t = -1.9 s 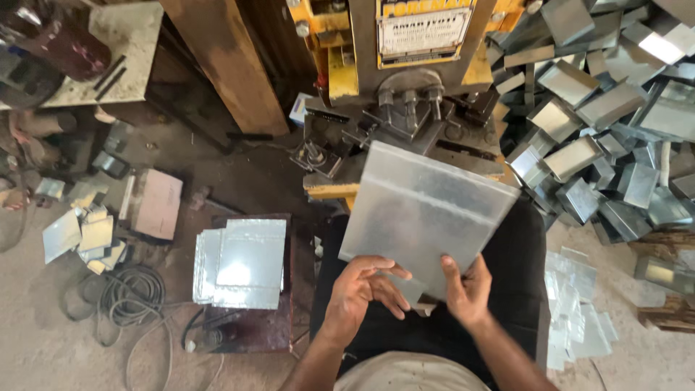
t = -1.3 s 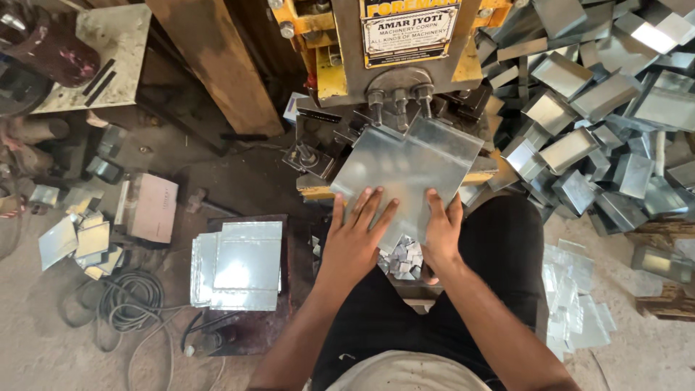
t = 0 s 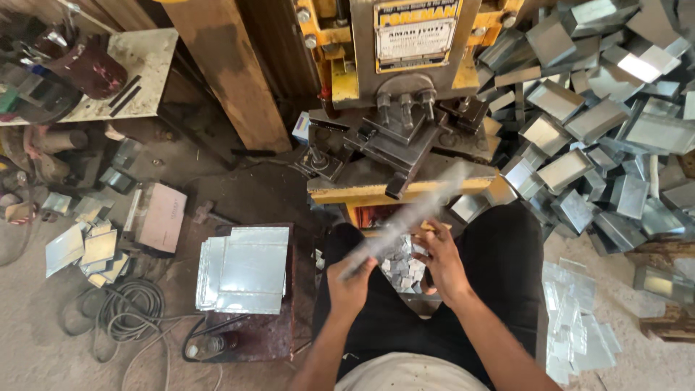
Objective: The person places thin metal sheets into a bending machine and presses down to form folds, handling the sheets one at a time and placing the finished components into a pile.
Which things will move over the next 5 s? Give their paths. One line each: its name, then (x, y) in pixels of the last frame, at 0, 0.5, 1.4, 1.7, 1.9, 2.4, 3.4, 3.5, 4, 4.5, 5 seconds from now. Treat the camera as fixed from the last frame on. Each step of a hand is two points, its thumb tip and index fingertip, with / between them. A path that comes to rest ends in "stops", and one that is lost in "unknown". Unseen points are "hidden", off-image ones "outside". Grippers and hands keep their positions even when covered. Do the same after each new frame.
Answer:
thin metal sheet: (404, 220) (378, 190) (400, 186) (399, 185) (400, 186) (503, 206) (546, 263) (546, 263) hidden hidden hidden
thin metal sheet: (253, 269) (253, 269) (253, 269) (253, 269) (253, 269) (250, 265) (267, 262) (269, 262) (427, 219) (414, 180) (413, 185)
left hand: (371, 258)/(368, 242) (358, 238)/(350, 222) (370, 211)/(357, 198) (372, 210)/(357, 197) (375, 207)/(362, 195) (306, 236)/(284, 227) unknown
right hand: (431, 231)/(429, 222) (421, 191)/(420, 178) (430, 197)/(429, 186) (430, 195)/(429, 183) (432, 195)/(432, 184) (532, 229)/(542, 210) (575, 323)/(565, 318) (606, 305)/(603, 302) (437, 259)/(442, 242) (427, 204)/(431, 189) (428, 201)/(431, 188)

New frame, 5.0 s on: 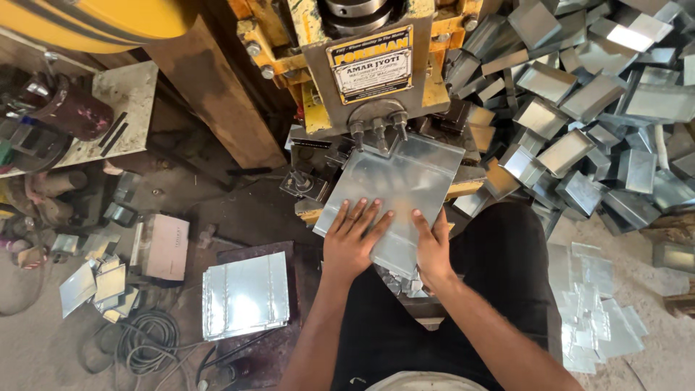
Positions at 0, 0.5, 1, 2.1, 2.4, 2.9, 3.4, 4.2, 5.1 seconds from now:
thin metal sheet: (391, 201) (390, 194) (388, 199) (381, 212) (380, 204) (374, 231) (400, 220) (402, 213) (389, 197)
left hand: (375, 230)/(389, 211) (379, 227)/(389, 209) (377, 227)/(386, 211) (367, 245)/(355, 229) (366, 226)/(354, 216) (361, 258)/(356, 238) (371, 308)/(388, 249) (377, 255)/(387, 238) (364, 227)/(365, 221)
right hand: (416, 211)/(419, 196) (418, 209)/(422, 194) (416, 211)/(422, 196) (420, 211)/(424, 198) (441, 204)/(430, 197) (428, 235)/(438, 208) (426, 233)/(429, 218) (454, 216)/(428, 205) (420, 204)/(419, 195)

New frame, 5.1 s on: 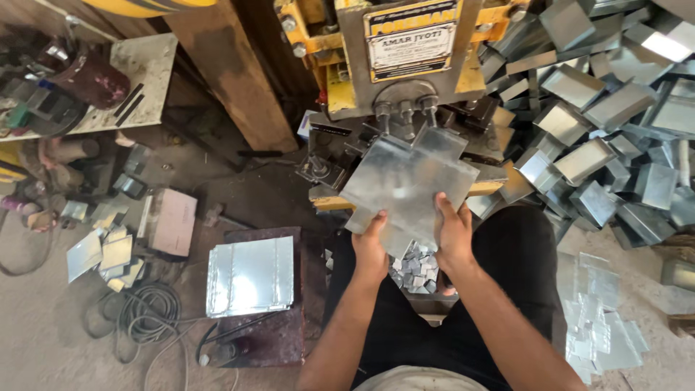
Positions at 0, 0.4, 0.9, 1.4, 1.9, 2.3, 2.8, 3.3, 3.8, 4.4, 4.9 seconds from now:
thin metal sheet: (409, 188) (433, 183) (656, 228) (581, 268) (581, 268) hidden hidden hidden hidden hidden hidden
thin metal sheet: (253, 275) (253, 275) (249, 266) (252, 264) (293, 289) (397, 212) (421, 232) (411, 194) (414, 193) (410, 215) (404, 233)
left hand: (381, 216)/(382, 210) (353, 211)/(368, 200) (294, 254)/(285, 247) (279, 265)/(279, 260) (253, 282)/(242, 271) (341, 255)/(324, 252) (368, 280)/(343, 266) (382, 274)/(375, 238) (385, 220)/(402, 199) (387, 239)/(395, 225) (391, 263)/(380, 243)
right hand: (441, 197)/(440, 188) (463, 198)/(464, 188) outside (577, 329)/(566, 330) (661, 300)/(668, 293) (484, 288)/(460, 264) (433, 259)/(429, 250) (433, 202)/(429, 198) (435, 201)/(432, 195) (469, 212)/(437, 205) (444, 242)/(442, 225)

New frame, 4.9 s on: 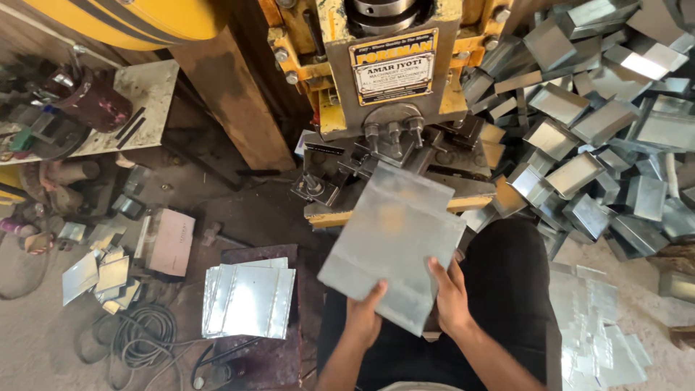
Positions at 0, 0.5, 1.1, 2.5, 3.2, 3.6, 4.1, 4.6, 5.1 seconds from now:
thin metal sheet: (391, 248) (398, 208) (397, 206) (410, 195) (396, 235) (400, 203) (400, 206) (425, 199) (679, 244)
thin metal sheet: (256, 301) (256, 301) (256, 301) (256, 301) (256, 301) (256, 301) (256, 301) (256, 301) (250, 287)
left hand: (381, 278)/(372, 260) (384, 231)/(370, 216) (386, 226)/(370, 212) (385, 228)/(405, 208) (377, 277)/(372, 259) (377, 233)/(374, 224) (379, 232)/(375, 223) (348, 234)/(359, 223) (286, 283)/(282, 280)
right hand: (432, 256)/(430, 240) (446, 209)/(432, 202) (454, 219)/(452, 196) (447, 201)/(438, 196) (431, 249)/(433, 231) (433, 202)/(432, 192) (430, 202)/(429, 192) (457, 206)/(463, 199) outside

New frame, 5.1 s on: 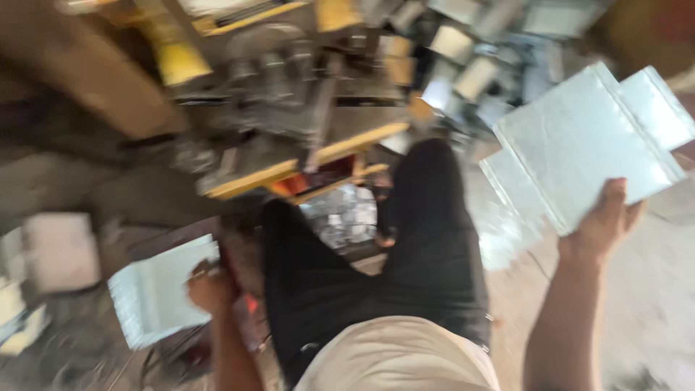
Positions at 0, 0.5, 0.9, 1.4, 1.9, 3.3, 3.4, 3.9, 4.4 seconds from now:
thin metal sheet: (586, 147) (477, 198) hidden hidden hidden hidden hidden hidden hidden
thin metal sheet: (174, 288) (147, 290) (270, 237) (303, 189) (305, 182) (306, 177) (305, 169) (303, 195) (333, 204)
left hand: (222, 268)/(217, 265) (149, 274)/(138, 264) (197, 273)/(192, 256) (245, 281)/(216, 269) (293, 228)/(309, 193) (299, 197)/(281, 179) (299, 196)/(280, 180) (304, 220)/(292, 203) (259, 319)/(297, 257)
right hand: (621, 185)/(644, 164) (540, 232)/(534, 227) (489, 190)/(472, 189) (341, 203)/(340, 187) (346, 184)/(345, 170) (356, 162)/(352, 147) (371, 161)/(357, 155) (384, 186)/(370, 154) (365, 221)/(371, 202)

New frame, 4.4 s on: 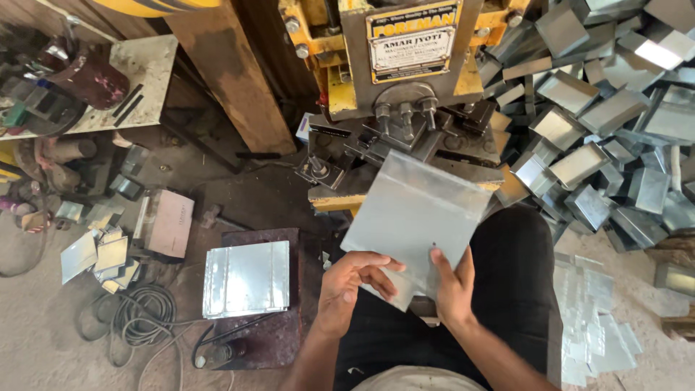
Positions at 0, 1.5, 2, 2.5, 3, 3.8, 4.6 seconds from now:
thin metal sheet: (416, 226) (401, 228) (412, 185) (451, 201) outside (575, 276) hidden
thin metal sheet: (248, 279) (248, 279) (248, 279) (248, 279) (250, 273) (268, 281) (412, 236)
left hand: (354, 292)/(387, 255) (379, 269)/(372, 255) (385, 216)/(382, 207) (343, 221)/(351, 210) (292, 264)/(282, 254) (212, 285)/(203, 278) (349, 282)/(327, 262)
right hand: (438, 250)/(445, 235) (432, 252)/(431, 237) (443, 194)/(443, 183) (484, 213)/(486, 197) outside (645, 309)/(635, 302) (438, 268)/(436, 247)

